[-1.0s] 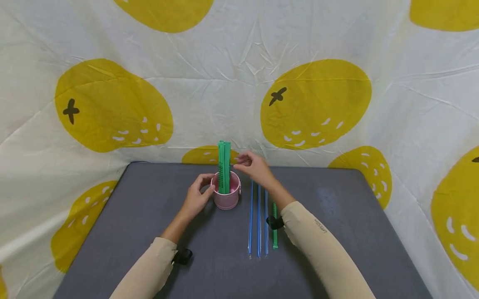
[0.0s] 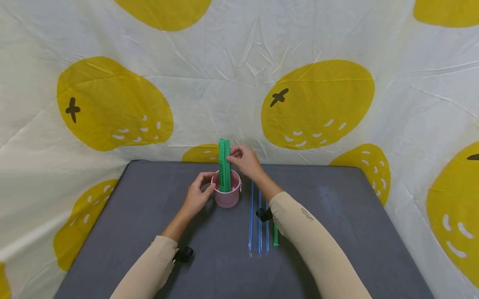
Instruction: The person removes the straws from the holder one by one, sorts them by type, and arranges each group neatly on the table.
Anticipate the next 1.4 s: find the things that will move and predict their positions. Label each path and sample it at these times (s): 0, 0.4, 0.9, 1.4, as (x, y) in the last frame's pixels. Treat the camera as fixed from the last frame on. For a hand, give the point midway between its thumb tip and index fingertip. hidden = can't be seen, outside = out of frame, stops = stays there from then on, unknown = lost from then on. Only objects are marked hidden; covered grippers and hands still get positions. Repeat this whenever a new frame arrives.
green wrapped straw: (228, 166) (232, 165) (238, 157) (248, 147)
right hand: (233, 156) (236, 153) (243, 142) (258, 128)

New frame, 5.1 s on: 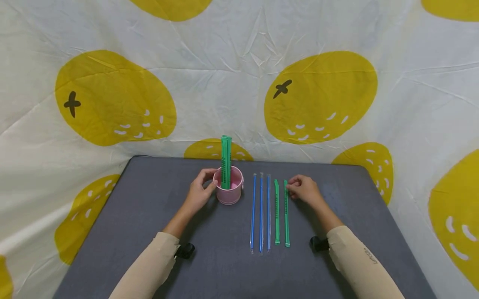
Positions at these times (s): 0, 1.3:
right hand: (293, 186) (245, 152)

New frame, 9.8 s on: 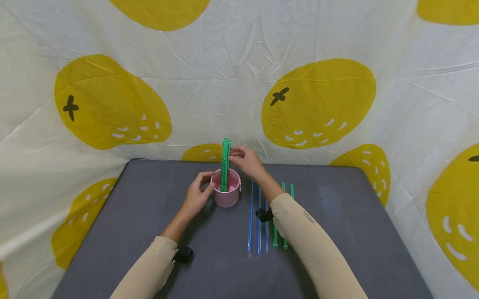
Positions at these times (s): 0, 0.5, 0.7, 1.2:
green wrapped straw: (227, 165) (228, 166) (230, 166) (239, 158)
right hand: (233, 153) (233, 153) (236, 152) (245, 140)

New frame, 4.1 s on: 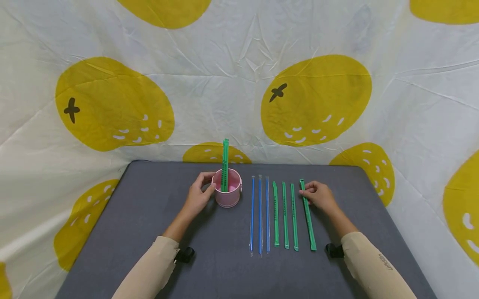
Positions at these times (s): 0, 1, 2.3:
right hand: (308, 191) (306, 195) (283, 172)

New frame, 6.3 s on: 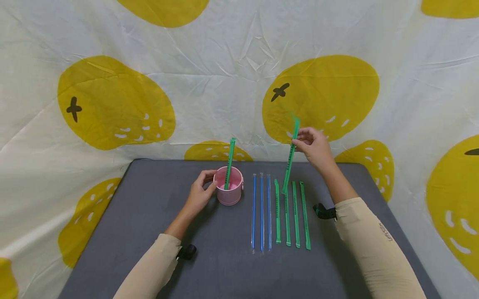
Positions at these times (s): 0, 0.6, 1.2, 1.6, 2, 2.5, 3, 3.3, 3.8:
green wrapped straw: (291, 156) (312, 185) (318, 209) (316, 215) stops
right hand: (299, 137) (318, 165) (321, 187) (320, 194) (319, 196) (319, 196) (319, 194) (315, 182) (282, 167)

